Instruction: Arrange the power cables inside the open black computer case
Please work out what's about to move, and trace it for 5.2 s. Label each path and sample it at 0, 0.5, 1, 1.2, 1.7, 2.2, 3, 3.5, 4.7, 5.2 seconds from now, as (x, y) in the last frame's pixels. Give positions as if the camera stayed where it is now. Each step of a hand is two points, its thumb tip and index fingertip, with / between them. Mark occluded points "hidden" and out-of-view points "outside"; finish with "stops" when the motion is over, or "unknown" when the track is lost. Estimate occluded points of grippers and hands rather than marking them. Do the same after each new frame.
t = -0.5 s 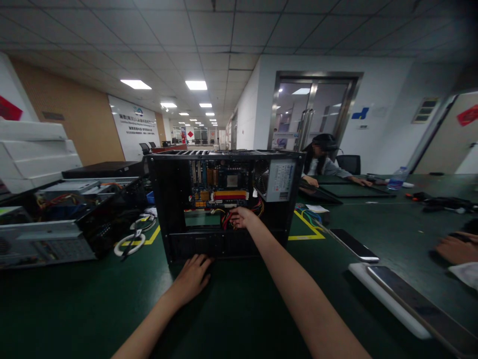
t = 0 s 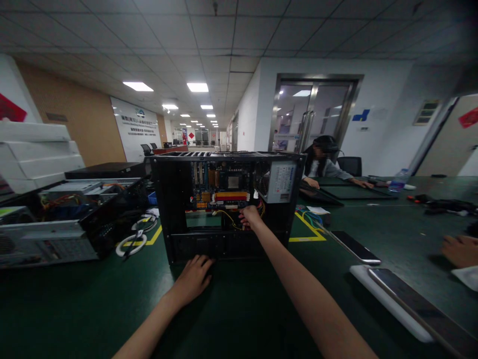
red, yellow and black power cable bundle: (245, 219) (250, 220) (250, 220) (250, 220) (250, 220) (243, 221) (239, 221) (239, 220) (233, 220) (233, 220)
right hand: (242, 212)/(240, 212) (262, 223)/(260, 224) (266, 232)/(265, 234) (266, 234)/(263, 231) (252, 224)/(251, 227) (227, 227)/(228, 230) (227, 238)/(227, 240) (228, 235)/(229, 235) (235, 214)/(236, 212) (236, 214)/(235, 211)

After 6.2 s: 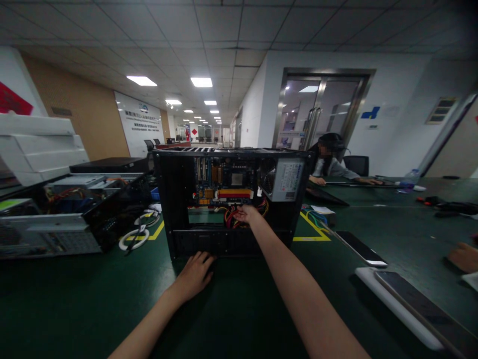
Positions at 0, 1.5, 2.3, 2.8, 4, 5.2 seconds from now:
red, yellow and black power cable bundle: (235, 217) (235, 217) (235, 217) (251, 218) (253, 217) (242, 217)
right hand: (238, 209)/(239, 207) (239, 210)/(238, 206) (237, 211)/(237, 209) (252, 216)/(250, 217) (267, 223)/(263, 221) (227, 228)/(228, 230)

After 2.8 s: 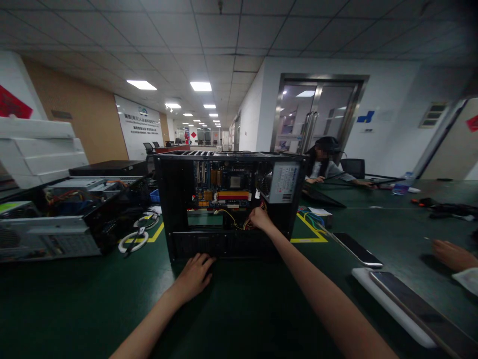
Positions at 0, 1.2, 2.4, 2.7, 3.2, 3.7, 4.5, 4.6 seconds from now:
red, yellow and black power cable bundle: (250, 220) (251, 220) (241, 219) (242, 221) (242, 221) (235, 222) stops
right hand: (250, 218)/(249, 220) (266, 225)/(261, 224) (226, 231)/(227, 232) (229, 237)/(229, 239) (230, 236)/(230, 238) (228, 225)/(228, 224) (237, 213)/(237, 213) (237, 213)/(237, 213)

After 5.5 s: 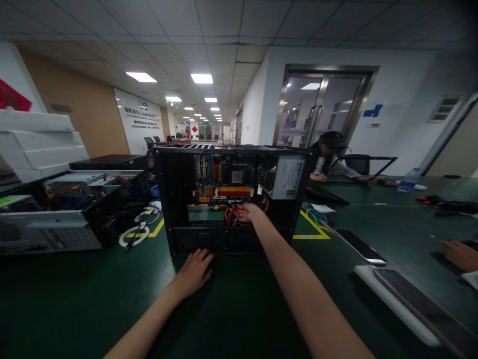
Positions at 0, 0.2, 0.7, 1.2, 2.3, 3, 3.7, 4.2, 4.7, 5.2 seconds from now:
red, yellow and black power cable bundle: (235, 215) (235, 215) (235, 215) (235, 214) (253, 217) (252, 216) (248, 216) (242, 215) stops
right hand: (238, 209)/(237, 208) (239, 209)/(238, 207) (239, 207)/(238, 207) (238, 206)/(237, 208) (258, 206)/(256, 208) (261, 219)/(260, 219) (238, 221)/(238, 222) (228, 227)/(229, 228) stops

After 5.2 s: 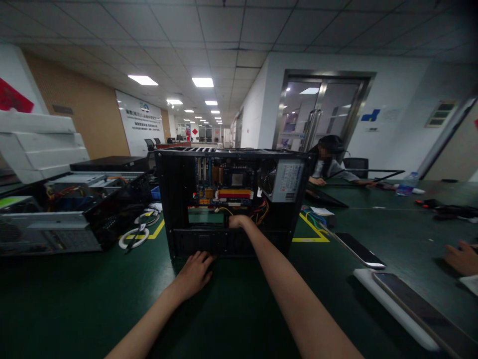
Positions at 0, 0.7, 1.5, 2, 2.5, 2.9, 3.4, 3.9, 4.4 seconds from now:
right hand: (231, 232)/(230, 232) (234, 214)/(233, 212) (238, 211)/(237, 208) unknown

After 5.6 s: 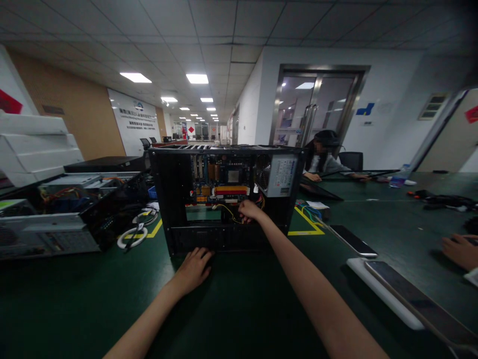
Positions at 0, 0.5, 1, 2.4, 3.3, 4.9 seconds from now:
right hand: (238, 212)/(238, 213) (253, 214)/(252, 216) (253, 213)/(253, 215) (226, 229)/(225, 229) (226, 219)/(225, 219) unknown

